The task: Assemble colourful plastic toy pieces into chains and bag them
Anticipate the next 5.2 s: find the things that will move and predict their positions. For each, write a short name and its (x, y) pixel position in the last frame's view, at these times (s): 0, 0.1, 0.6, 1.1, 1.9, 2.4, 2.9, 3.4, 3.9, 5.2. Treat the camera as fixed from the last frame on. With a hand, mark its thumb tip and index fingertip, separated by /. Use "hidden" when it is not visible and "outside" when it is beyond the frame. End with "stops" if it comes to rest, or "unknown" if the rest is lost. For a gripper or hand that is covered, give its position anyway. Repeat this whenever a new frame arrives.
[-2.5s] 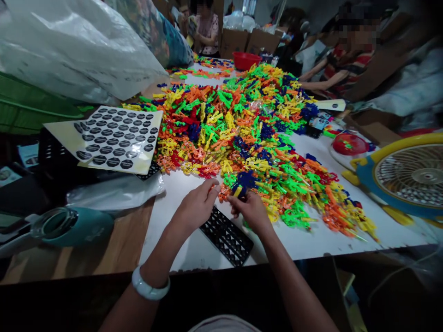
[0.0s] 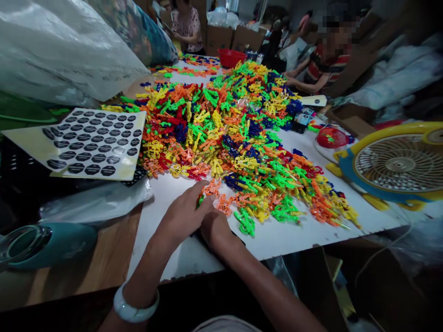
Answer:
yellow plastic toy figure: (217, 168) (217, 168) (216, 181) (222, 180) (208, 191) hidden hidden hidden hidden hidden
orange plastic toy figure: hidden hidden hidden hidden hidden (222, 201) (222, 201) (222, 201) (222, 201) (196, 235)
left hand: (214, 196)/(210, 183) (212, 194)/(211, 184) (211, 193)/(211, 183) (211, 192)/(210, 183) (209, 192)/(210, 185) (202, 191)/(202, 184) (203, 192)/(200, 180) (204, 193)/(202, 183) (203, 193)/(202, 184) (211, 204)/(204, 185)
right hand: (198, 214)/(193, 215) (207, 204)/(202, 205) (219, 191)/(219, 194) (211, 197)/(215, 197) (208, 203)/(204, 202) (233, 196)/(226, 195) (231, 192)/(226, 191) (226, 201)/(218, 194) (257, 206)/(253, 201) (207, 227)/(202, 227)

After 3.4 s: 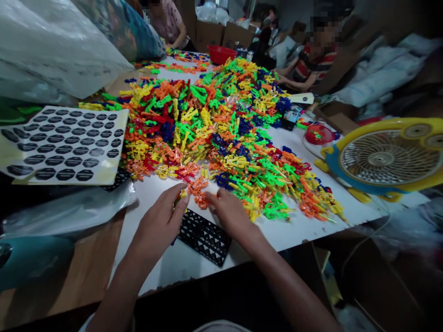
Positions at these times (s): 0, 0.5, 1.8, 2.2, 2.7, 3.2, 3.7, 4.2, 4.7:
orange plastic toy figure: (208, 204) (208, 204) (182, 241) (183, 237) (183, 237) hidden hidden hidden hidden
green plastic toy figure: hidden hidden (239, 203) (239, 203) (234, 195) (210, 206) (200, 216) (192, 220) hidden
dark blue plastic toy figure: (224, 181) (224, 181) (224, 181) (224, 181) (224, 181) (224, 181) (224, 181) (224, 181) (209, 186)
left hand: (189, 197)/(188, 185) (188, 197)/(189, 186) (196, 208)/(190, 187) (199, 205)/(192, 185) (195, 202)/(193, 187) (193, 202)/(196, 187) (191, 200)/(195, 188) (201, 204)/(194, 185) (198, 203)/(201, 187)
right hand: (216, 203)/(208, 195) (246, 206)/(243, 201) (195, 231)/(190, 231) (251, 213)/(252, 202) (241, 216)/(235, 201) (196, 223)/(199, 218) (190, 224)/(195, 215) (186, 220)/(186, 217) (212, 196)/(209, 193)

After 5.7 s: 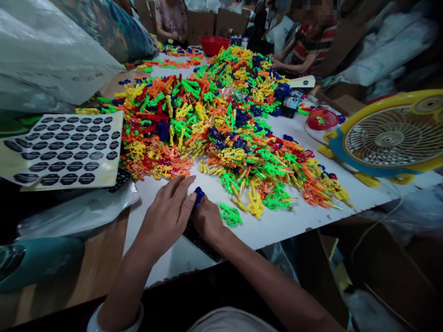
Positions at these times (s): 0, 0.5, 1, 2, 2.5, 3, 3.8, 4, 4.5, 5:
dark blue plastic toy figure: (199, 196) (192, 196) (186, 196) stops
green plastic toy figure: hidden (228, 182) (224, 182) (193, 221) (183, 236) stops
green plastic toy figure: (230, 215) (230, 215) (230, 215) (230, 215) (226, 211) (217, 202) (224, 208) (220, 207) (227, 208) (225, 210)
left hand: (193, 198)/(195, 178) (192, 194)/(195, 191) (196, 197)/(196, 185) (192, 196)/(197, 188) (194, 204)/(194, 194) (210, 247)/(220, 233) (227, 210)/(222, 209) (225, 208)/(221, 206) (230, 210)/(228, 208) (231, 211)/(229, 210)
right hand: (194, 205)/(191, 201) (209, 201)/(209, 199) (233, 192)/(235, 184) (192, 229)/(187, 224) (234, 212)/(233, 202) (225, 195)/(219, 189) (243, 198)/(242, 201) (241, 199)/(240, 199) (238, 201)/(238, 199) (237, 205)/(234, 201)

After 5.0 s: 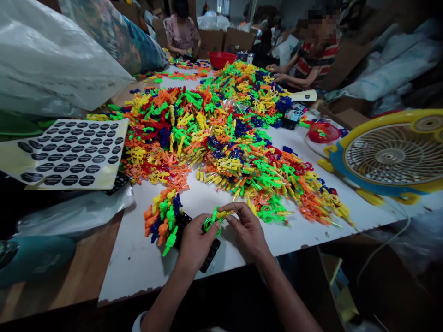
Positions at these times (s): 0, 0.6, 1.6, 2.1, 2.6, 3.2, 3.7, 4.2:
green plastic toy figure: (213, 220) (213, 220) (203, 209) (189, 215) hidden hidden hidden hidden
left hand: (221, 221)/(221, 220) (217, 223)/(217, 223) (189, 203)/(187, 189) (188, 202)/(185, 190) (193, 200)/(194, 193) (190, 200)/(189, 190) (187, 199)/(185, 185) (190, 202)/(194, 194)
right hand: (228, 215)/(225, 211) (227, 208)/(223, 202) (195, 226)/(197, 208) (182, 225)/(184, 214) (181, 224)/(174, 214) (223, 184)/(224, 183) (187, 219)/(189, 212) (189, 219)/(188, 214)

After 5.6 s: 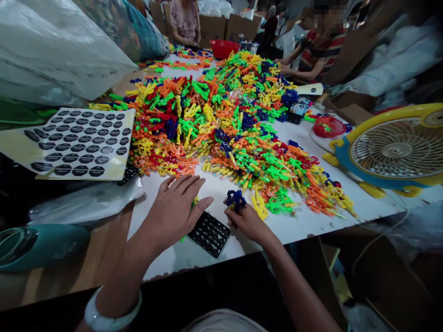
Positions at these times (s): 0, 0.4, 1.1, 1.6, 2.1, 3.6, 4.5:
dark blue plastic toy figure: (235, 199) (202, 226) (197, 233) (192, 239) stops
yellow plastic toy figure: (259, 205) (259, 205) (257, 207) (225, 200) hidden hidden hidden
left hand: (209, 200)/(206, 181) (205, 197)/(205, 180) (211, 202)/(204, 180) (208, 196)/(207, 182) (213, 200)/(211, 180) (208, 197)/(210, 179) (214, 204)/(221, 191)
right hand: (225, 209)/(224, 204) (196, 239)/(197, 234) (257, 194)/(250, 195) (213, 214)/(212, 221) unknown

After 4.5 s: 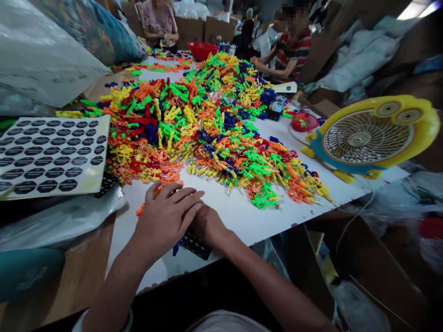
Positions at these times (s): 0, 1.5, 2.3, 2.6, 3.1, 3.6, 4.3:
orange plastic toy figure: hidden (220, 198) (195, 233) (184, 249) stops
dark blue plastic toy figure: hidden (222, 197) (222, 197) (222, 197) (200, 214) hidden hidden
left hand: (199, 206)/(205, 192) (194, 202)/(199, 197) (206, 222)/(197, 196) (204, 211)/(195, 193) (197, 203)/(197, 192) (200, 206)/(197, 204) (199, 205)/(197, 202)

